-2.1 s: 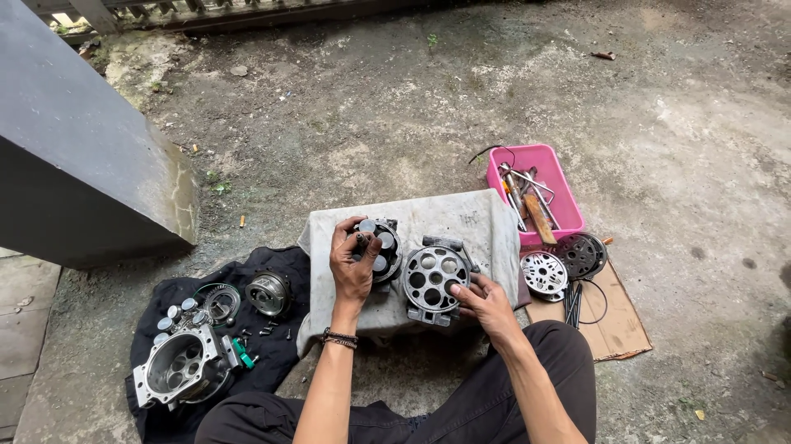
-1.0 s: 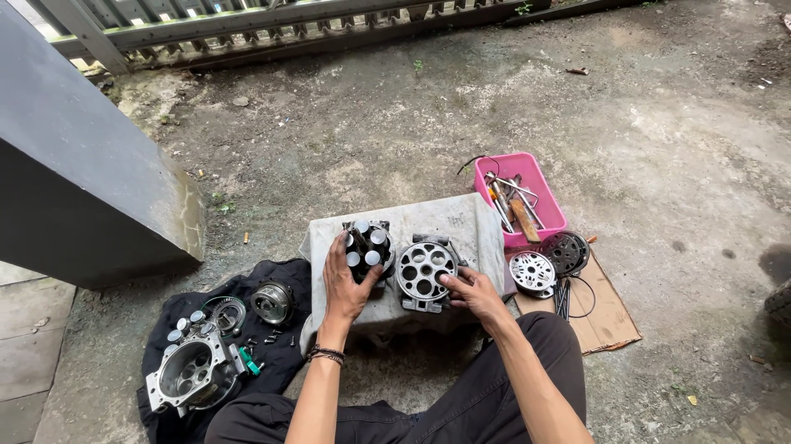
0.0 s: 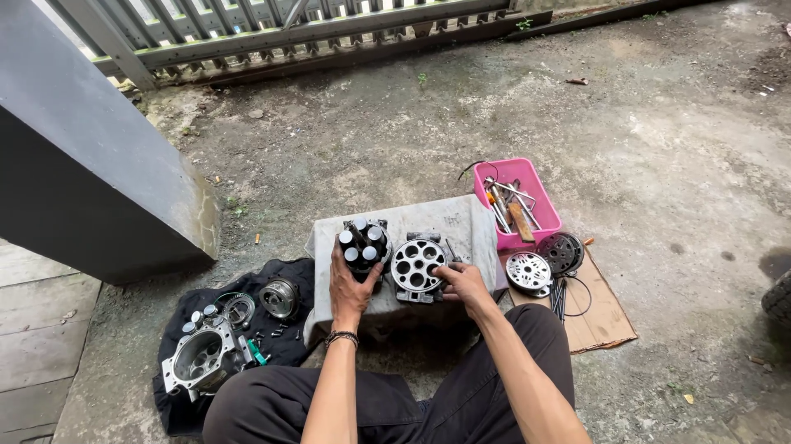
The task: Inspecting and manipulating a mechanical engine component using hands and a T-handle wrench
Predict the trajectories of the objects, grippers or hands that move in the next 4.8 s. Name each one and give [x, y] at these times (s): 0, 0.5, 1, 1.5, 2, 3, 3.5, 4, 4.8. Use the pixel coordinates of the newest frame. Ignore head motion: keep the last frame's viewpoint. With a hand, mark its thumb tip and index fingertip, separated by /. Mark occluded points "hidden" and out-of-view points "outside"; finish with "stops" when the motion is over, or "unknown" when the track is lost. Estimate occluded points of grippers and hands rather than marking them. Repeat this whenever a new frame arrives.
metal cylinder block with round bores: [418, 266] [454, 246] [468, 244] [466, 247] [460, 253] [455, 257] [446, 263] [448, 270] [455, 260]
right hand: [434, 272]/[442, 270] [457, 255]/[422, 258] [463, 262]/[428, 252] [461, 265]/[424, 255] [458, 271]/[422, 262] [451, 277]/[411, 268] [453, 270]/[405, 280] [456, 278]/[405, 294] [454, 280]/[419, 277]

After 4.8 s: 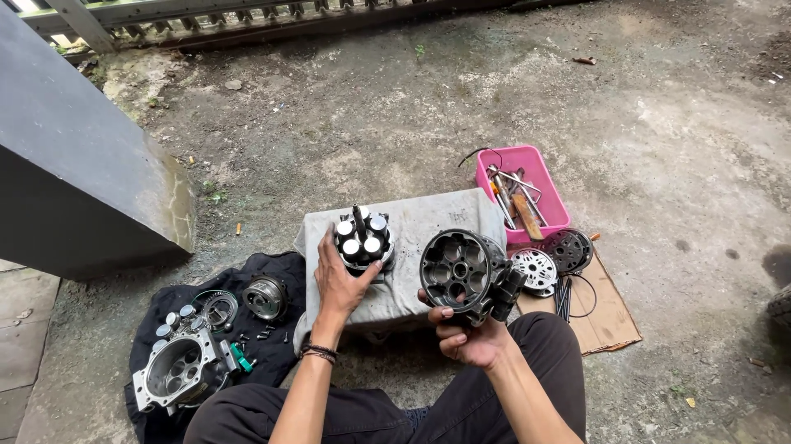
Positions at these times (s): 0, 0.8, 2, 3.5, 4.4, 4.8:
metal cylinder block with round bores: [465, 274] [464, 279] [375, 236] stops
compressor housing with five pistons and shaft: [362, 239] [365, 248] [368, 265] stops
left hand: [383, 262]/[332, 223] [391, 275]/[350, 231] [396, 283]/[350, 239] stops
right hand: [463, 297]/[423, 292] [470, 284]/[447, 270] [393, 237]/[396, 242] [389, 243]/[398, 240] [379, 253]/[386, 261] [390, 250]/[390, 260]

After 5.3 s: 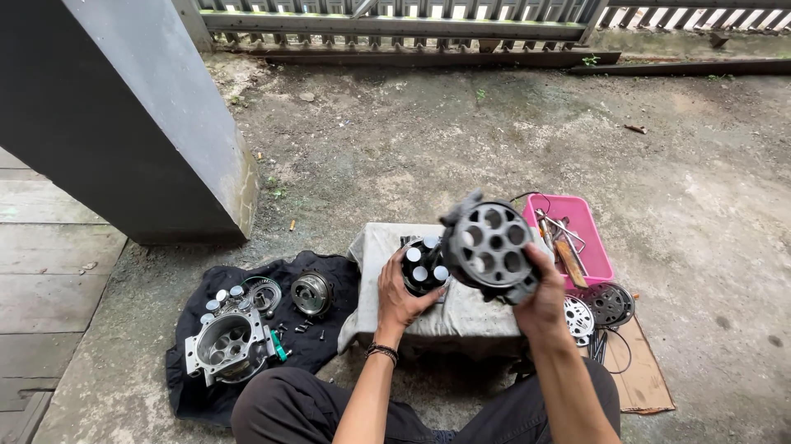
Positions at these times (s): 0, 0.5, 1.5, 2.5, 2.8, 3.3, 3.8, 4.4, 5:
metal cylinder block with round bores: [489, 247] [499, 258] [443, 243] [440, 244] [435, 244] [433, 245] [426, 248] [430, 246] [435, 246]
compressor housing with five pistons and shaft: [424, 265] [425, 266] [423, 276] [432, 281] stops
left hand: [444, 291]/[410, 250] [447, 292]/[410, 250] [446, 289]/[415, 244] [411, 218]/[414, 221] [421, 215]/[423, 220] [421, 216]/[424, 222] [410, 217]/[417, 224] [406, 225]/[410, 241] [411, 248]/[403, 250]
right hand: [529, 241]/[518, 240] [531, 242]/[521, 223] [465, 218]/[463, 225] [460, 215]/[448, 222] [456, 228]/[447, 222] [458, 231]/[455, 231] [452, 240]/[457, 224] [441, 231]/[446, 216] [432, 224]/[425, 214]

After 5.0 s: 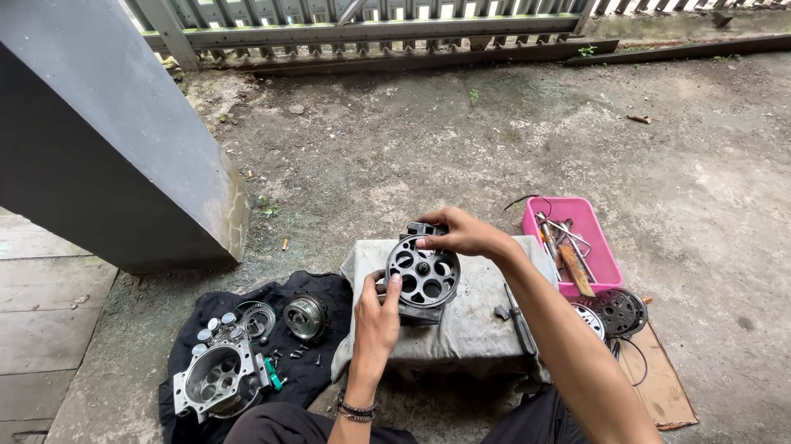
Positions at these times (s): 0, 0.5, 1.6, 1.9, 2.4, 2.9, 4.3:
metal cylinder block with round bores: [423, 271] [425, 271] [424, 276] [422, 275] [421, 282] [422, 290] [419, 316]
left hand: [395, 278]/[390, 277] [403, 286]/[393, 286] [402, 289]/[397, 281] [403, 293]/[398, 271] [401, 302]/[394, 268] [407, 282]/[401, 271] [394, 315]/[391, 293]
right hand: [419, 248]/[412, 236] [412, 250]/[397, 234] [414, 253]/[402, 238] [412, 254]/[409, 226] [422, 263]/[436, 240] [420, 275]/[425, 261] [427, 285]/[429, 269]

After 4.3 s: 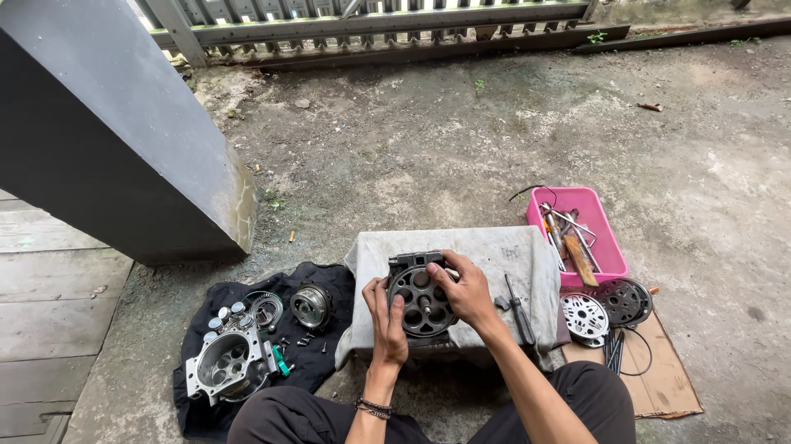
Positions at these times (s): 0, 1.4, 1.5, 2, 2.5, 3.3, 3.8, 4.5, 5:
left hand: [397, 298]/[395, 278] [398, 301]/[389, 274] [399, 301]/[391, 274] [399, 298]/[394, 271] [400, 296]/[393, 269] [395, 305]/[390, 270] [404, 261]/[394, 259] [386, 272]/[394, 287] [391, 274]/[398, 291]

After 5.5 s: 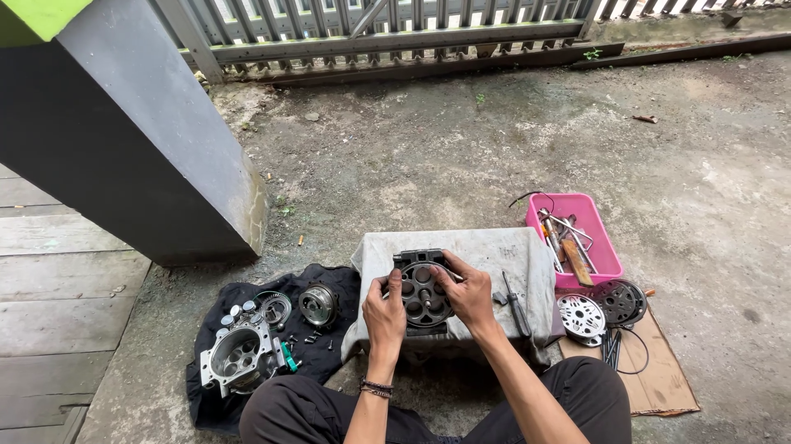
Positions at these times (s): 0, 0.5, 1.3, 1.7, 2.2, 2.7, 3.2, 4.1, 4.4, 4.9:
metal cylinder block with round bores: [424, 294] [422, 296] [429, 291] [431, 291] [455, 288] [464, 290] [441, 297] [429, 294] stops
compressor housing with five pistons and shaft: hidden hidden [413, 279] [410, 279] [426, 276] [435, 276] [417, 280] [418, 273] stops
left hand: [398, 272]/[401, 285] [395, 273]/[389, 278] [427, 281]/[396, 274] [434, 286]/[394, 273] [464, 293]/[408, 271] [474, 304]/[420, 270] [446, 305]/[397, 276] [407, 261]/[396, 264] [401, 265]/[392, 268] [397, 262]/[394, 265]
right hand: [432, 268]/[442, 251] [433, 268]/[440, 252] [432, 272]/[433, 264] [434, 275]/[436, 268] [468, 280]/[469, 281] [477, 285]/[479, 290] [448, 288]/[447, 275] [429, 282]/[439, 268] [443, 266]/[437, 264] [450, 262]/[437, 268]

